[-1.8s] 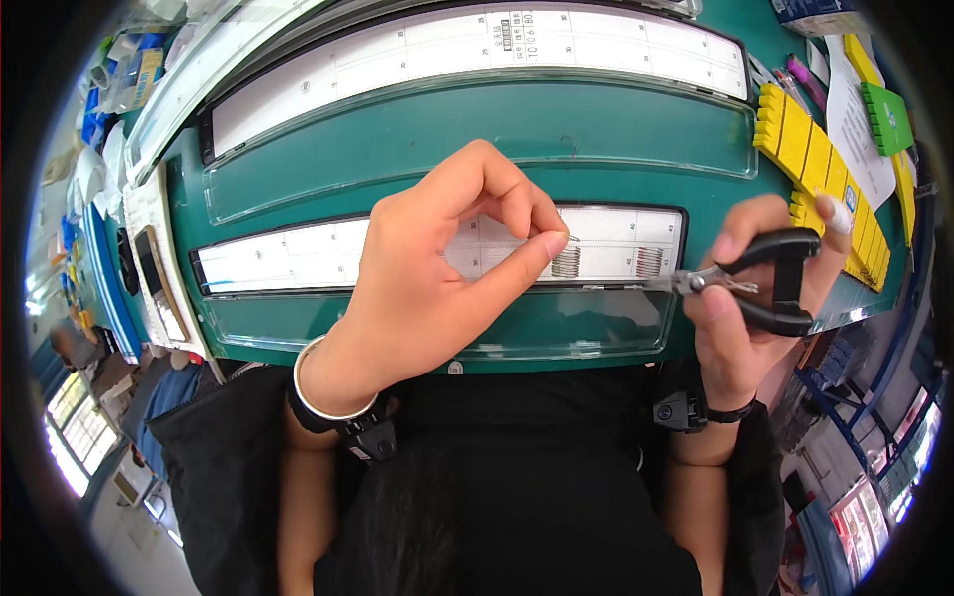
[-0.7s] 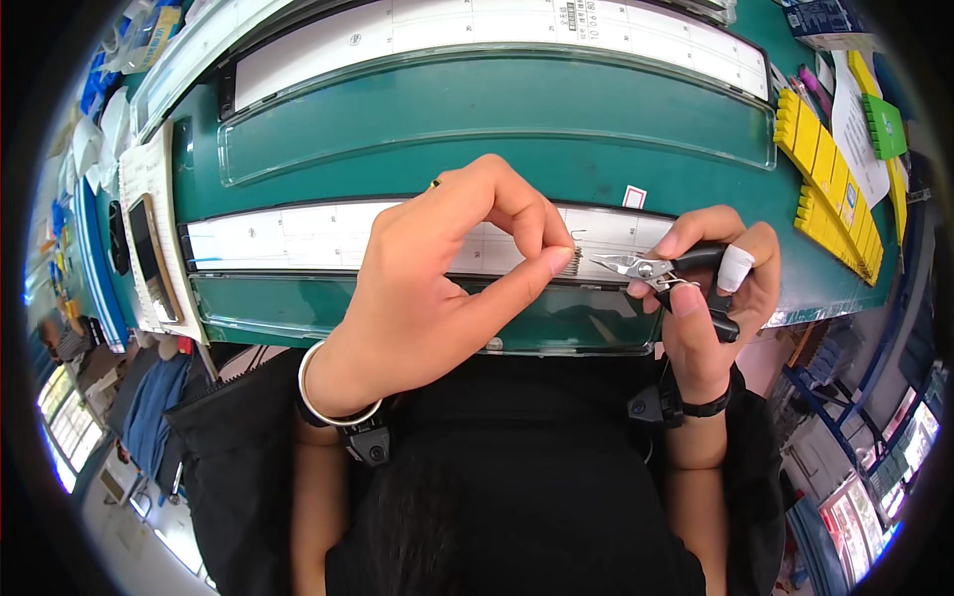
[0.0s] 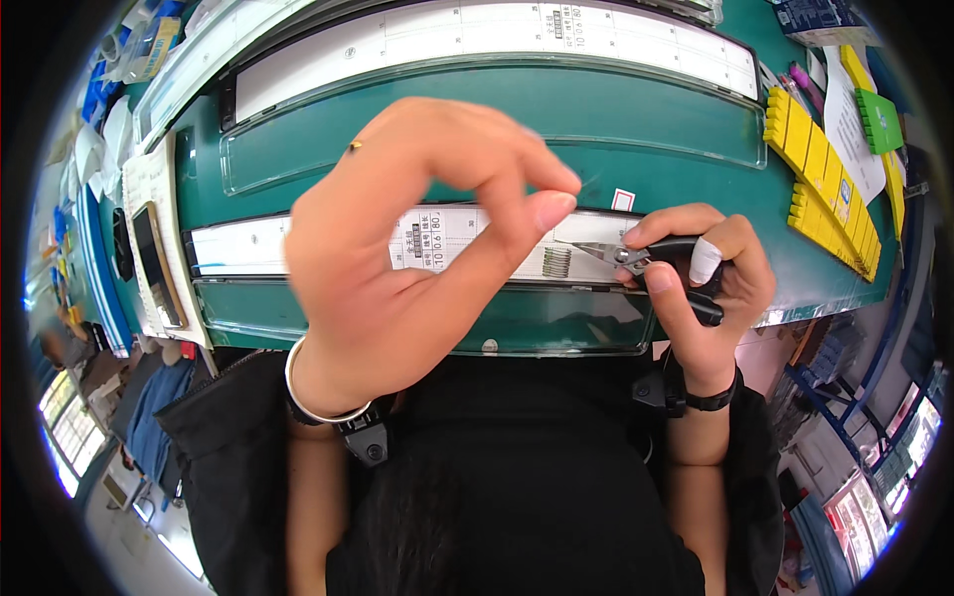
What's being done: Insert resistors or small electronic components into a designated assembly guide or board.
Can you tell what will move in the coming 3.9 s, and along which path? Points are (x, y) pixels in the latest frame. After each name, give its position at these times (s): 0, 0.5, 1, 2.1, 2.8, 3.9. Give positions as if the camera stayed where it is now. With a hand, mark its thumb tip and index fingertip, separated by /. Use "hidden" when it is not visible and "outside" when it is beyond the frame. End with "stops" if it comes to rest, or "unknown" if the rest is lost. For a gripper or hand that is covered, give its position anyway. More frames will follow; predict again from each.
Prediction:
small fishing hook with thin line: (581, 188) (567, 87) stops
left hand: (528, 215)/(495, 222) (510, 364)/(540, 249) (510, 348)/(540, 248) (512, 348)/(530, 248) (514, 330)/(498, 224) (496, 198)/(478, 191)
right hand: (645, 259)/(694, 267) (634, 259)/(688, 268) (658, 261)/(694, 273) (655, 259)/(693, 269) (653, 247)/(696, 252) (631, 248)/(676, 255)

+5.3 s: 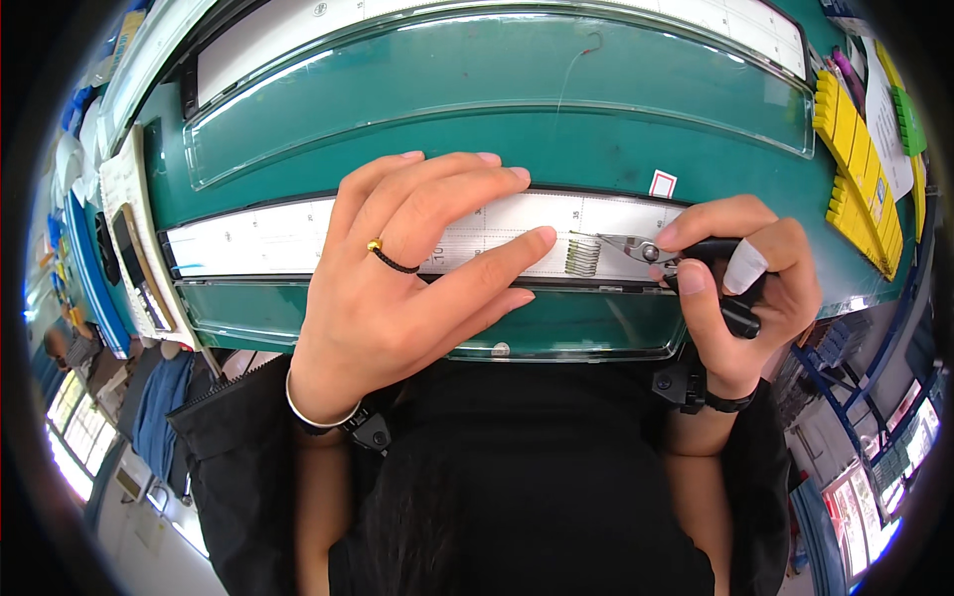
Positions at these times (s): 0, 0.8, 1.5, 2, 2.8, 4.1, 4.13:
black-handled pliers: (677, 258) (732, 260) (755, 287) (757, 300) (744, 269) stops
left hand: (495, 299)/(531, 241) (531, 204)/(584, 160) (644, 261)/(693, 210) (636, 261)/(664, 231) (565, 361)/(628, 248) (556, 354)/(636, 260) (556, 354)/(636, 260)
right hand: (676, 257)/(732, 270) (732, 259)/(781, 265) (769, 285)/(798, 284) (760, 299)/(795, 294) (745, 265)/(785, 276) (763, 265)/(795, 278) (759, 266)/(794, 277)

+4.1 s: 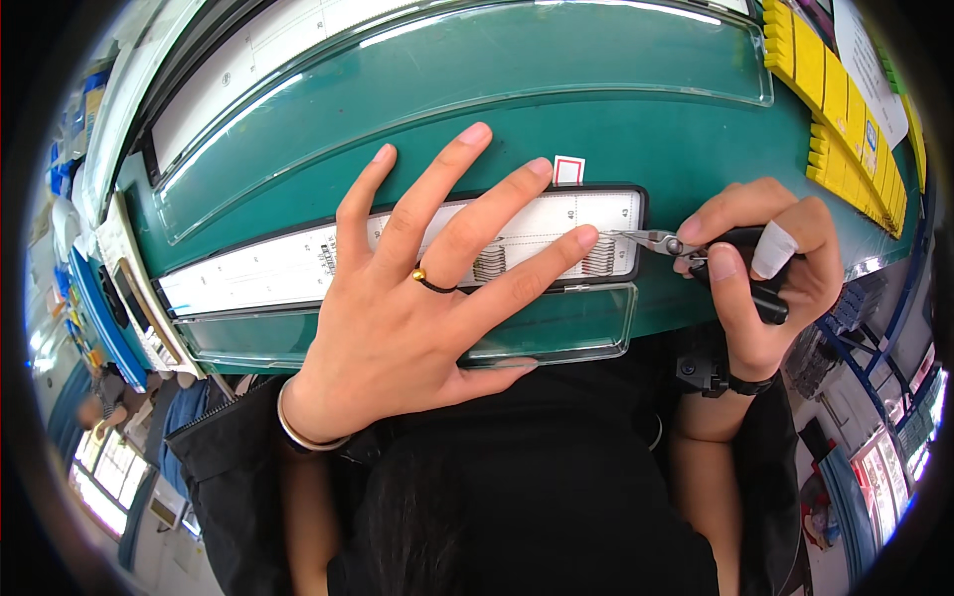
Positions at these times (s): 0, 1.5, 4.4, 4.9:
black-handled pliers: (698, 250) (707, 253) (717, 259) (715, 259)
right hand: (713, 243)/(760, 252) (710, 251)/(769, 248) (726, 262)/(777, 246) unknown

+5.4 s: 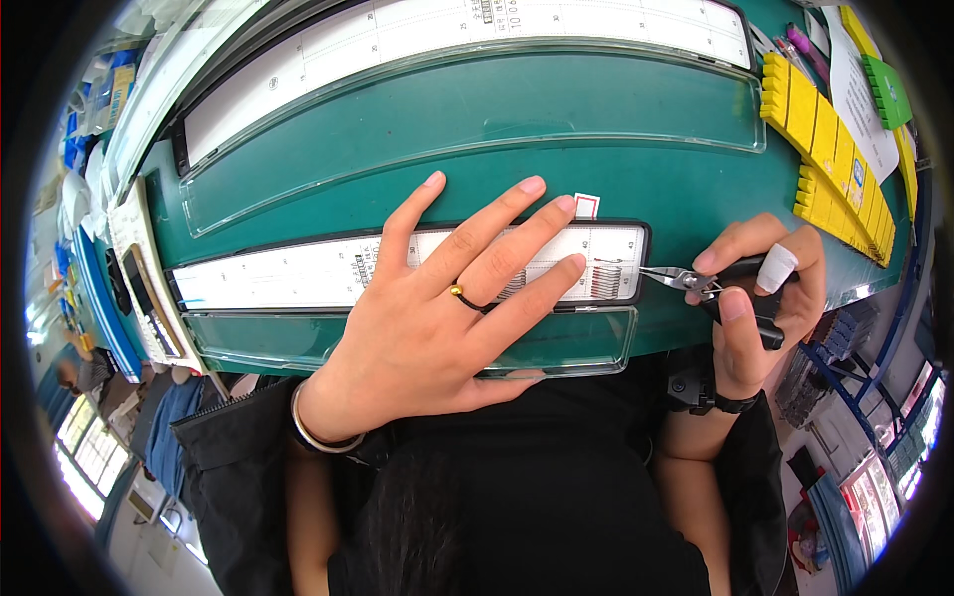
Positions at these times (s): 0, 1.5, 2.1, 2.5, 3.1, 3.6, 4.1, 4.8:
black-handled pliers: (711, 285) (864, 250) (861, 237) (861, 228) (644, 557) (803, 436) (694, 331) (600, 351)
left hand: (521, 371)/(573, 270) (498, 345)/(548, 248) (500, 348)/(552, 253) (511, 347)/(552, 253) (513, 474)/(576, 272) (353, 467)/(360, 452) (270, 348)/(217, 302) (186, 290)/(174, 286)
right hand: (720, 288)/(766, 274) (864, 235)/(875, 239) (870, 241)/(875, 237) (859, 225)/(871, 231) (590, 581)/(603, 576) (858, 423)/(854, 380) (747, 294)/(731, 261) (613, 314)/(637, 286)

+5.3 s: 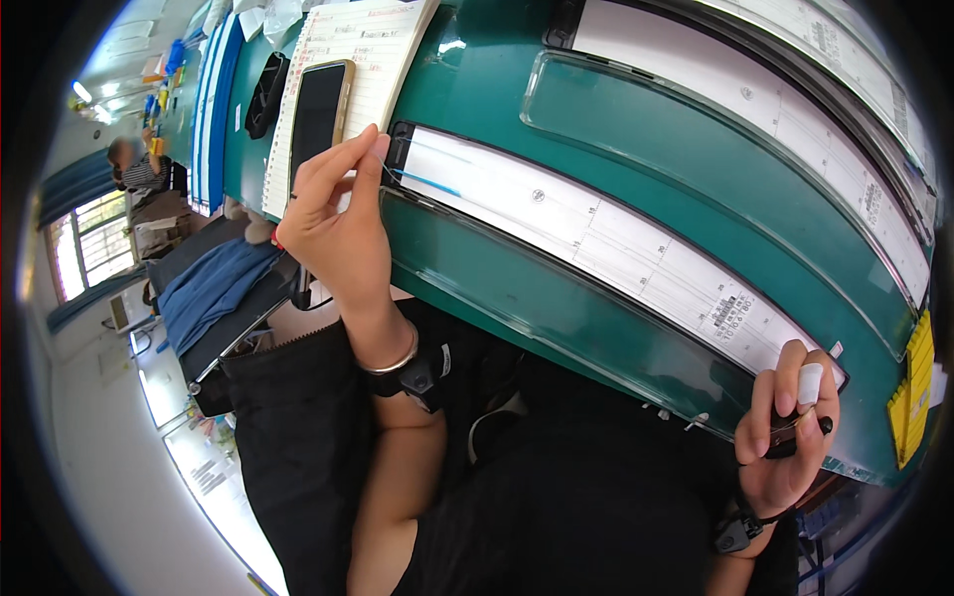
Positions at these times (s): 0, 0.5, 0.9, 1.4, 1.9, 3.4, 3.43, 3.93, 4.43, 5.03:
black-handled pliers: (790, 435) (773, 433) (771, 436) (767, 435) (769, 438) (851, 411) (852, 407) (845, 440) (826, 413) (827, 404)
small fishing hook with thin line: hidden hidden hidden hidden hidden hidden hidden (786, 362) (793, 364) (824, 337)
left hand: (380, 143)/(368, 128) (384, 137)/(371, 129) (387, 139)/(372, 131) (382, 137)/(363, 129) (381, 130)/(352, 132) (774, 351)/(808, 345) (774, 348)/(808, 340) (778, 345)/(818, 321) (783, 344)/(820, 332) (695, 431)/(747, 355)
right hand: (817, 404)/(799, 403) (785, 416)/(770, 409) (786, 416)/(771, 409) (781, 417)/(765, 409) (778, 421)/(762, 407) (837, 379)/(856, 366) (841, 373)/(861, 358) (820, 454)/(871, 413) (824, 426)/(847, 421) (836, 417)/(849, 417)

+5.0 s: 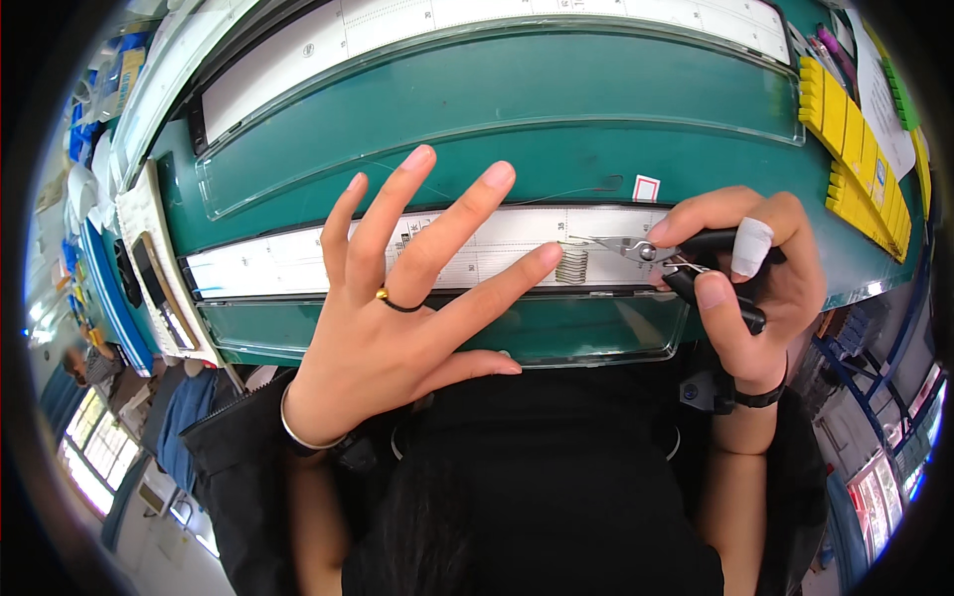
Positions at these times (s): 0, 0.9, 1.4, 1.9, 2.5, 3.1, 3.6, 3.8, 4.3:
black-handled pliers: (681, 262) (678, 262) (666, 260) (673, 263) (670, 266) (671, 261) (708, 227) (703, 216) (726, 348)
small fishing hook with thin line: (611, 182) (611, 182) (611, 182) (611, 182) (611, 182) (611, 182) (611, 182) (614, 169) (613, 318)
left hand: (518, 372)/(530, 262) (534, 371)/(533, 258) (531, 372)/(523, 257) (526, 366)/(515, 255) (528, 359)/(519, 252) (528, 360)/(519, 252) (516, 347)/(506, 250) (485, 318)/(492, 238) (549, 315)/(591, 278)
right hand: (703, 274)/(742, 258) (704, 267)/(744, 261) (682, 277)/(735, 263) (690, 285)/(743, 265) (685, 285)/(735, 278) (688, 288)/(738, 264) (715, 257)/(767, 228) (709, 242)/(759, 218) (769, 396)/(795, 313)

